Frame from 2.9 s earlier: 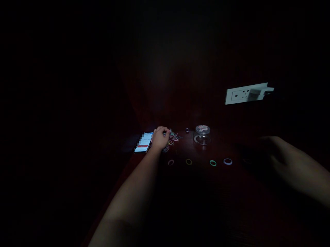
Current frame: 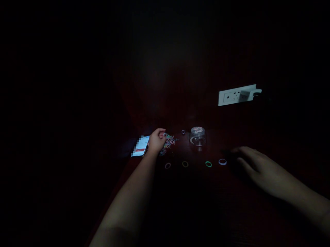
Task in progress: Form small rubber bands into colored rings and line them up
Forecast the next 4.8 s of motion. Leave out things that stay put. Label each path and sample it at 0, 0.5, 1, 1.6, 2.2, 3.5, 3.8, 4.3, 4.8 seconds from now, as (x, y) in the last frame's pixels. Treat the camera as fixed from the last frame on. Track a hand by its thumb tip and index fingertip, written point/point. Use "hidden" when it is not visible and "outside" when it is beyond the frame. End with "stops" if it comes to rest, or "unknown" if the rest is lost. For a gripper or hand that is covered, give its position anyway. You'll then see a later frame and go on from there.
purple rubber band: hidden hidden hidden hidden (203, 165) (207, 164) (210, 165) (210, 165) (207, 165)
left hand: (165, 137)/(166, 131) (165, 134)/(165, 133) (167, 136)/(166, 133) (165, 133)/(166, 131) (205, 171)/(204, 169) (208, 172)/(208, 167) (209, 171)/(208, 169) (210, 173)/(210, 171) (205, 169)/(206, 169)
right hand: (236, 157)/(231, 154) (234, 159)/(228, 156) (233, 159)/(227, 156) (248, 155)/(238, 151) (229, 171)/(223, 161) (209, 170)/(207, 167) (210, 170)/(210, 170) stops

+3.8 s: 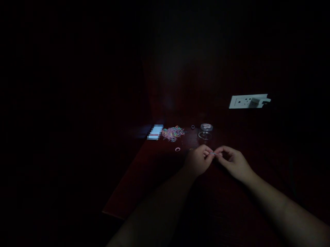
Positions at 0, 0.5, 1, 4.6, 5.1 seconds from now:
purple rubber band: (213, 154) (214, 154) (211, 153) (224, 153) (224, 153)
left hand: (213, 155)/(213, 154) (214, 156)/(214, 155) (210, 154)/(211, 153) (170, 144)/(172, 140) (169, 142)/(171, 138)
right hand: (214, 154)/(214, 155) (216, 155)/(216, 156) (215, 155)/(215, 155) (248, 151)/(248, 151) unknown

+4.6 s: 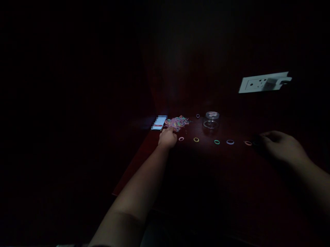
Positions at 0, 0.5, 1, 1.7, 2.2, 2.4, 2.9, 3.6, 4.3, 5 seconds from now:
small bunch of pale rubber bands: hidden hidden hidden hidden (207, 143) (208, 146) hidden hidden (217, 152) (215, 150)
left hand: (174, 134)/(177, 130) (174, 132)/(175, 128) (174, 131)/(174, 132) (175, 126)/(174, 129) (205, 142)/(203, 145) (206, 143)/(205, 145) (190, 133)/(189, 136) (176, 131)/(174, 133) (217, 152)/(217, 150) (212, 150)/(211, 149)

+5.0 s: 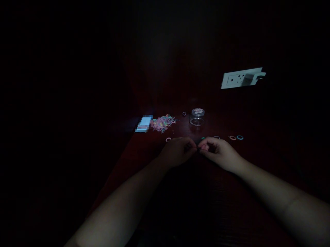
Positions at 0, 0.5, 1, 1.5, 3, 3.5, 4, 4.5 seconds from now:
left hand: (195, 149)/(195, 149) (196, 150)/(196, 149) (195, 150)/(195, 148) (196, 149)/(195, 148) (194, 151)/(194, 152) (194, 151)/(195, 150) (198, 154)/(197, 151) (196, 156)/(196, 155)

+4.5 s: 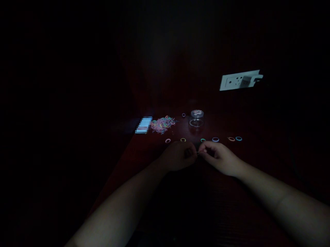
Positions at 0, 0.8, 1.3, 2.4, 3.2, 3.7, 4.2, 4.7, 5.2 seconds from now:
left hand: (195, 157)/(196, 157) (193, 156)/(194, 156) (195, 154)/(196, 153) (165, 156)/(164, 158) (165, 156)/(164, 156) (166, 154)/(165, 156) (167, 155)/(164, 157) (166, 157)/(164, 159) (167, 156)/(166, 155)

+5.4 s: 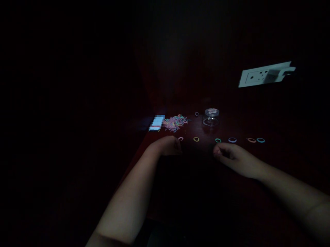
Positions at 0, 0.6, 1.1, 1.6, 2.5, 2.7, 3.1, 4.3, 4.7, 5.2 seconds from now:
left hand: (181, 155)/(179, 153) (181, 154)/(182, 154) (181, 143)/(184, 142) (185, 139)/(189, 133) (184, 138)/(187, 133) (186, 138)/(186, 133) (185, 136)/(188, 131) (210, 150)/(212, 149) (209, 150)/(209, 148) (210, 153)/(209, 148)

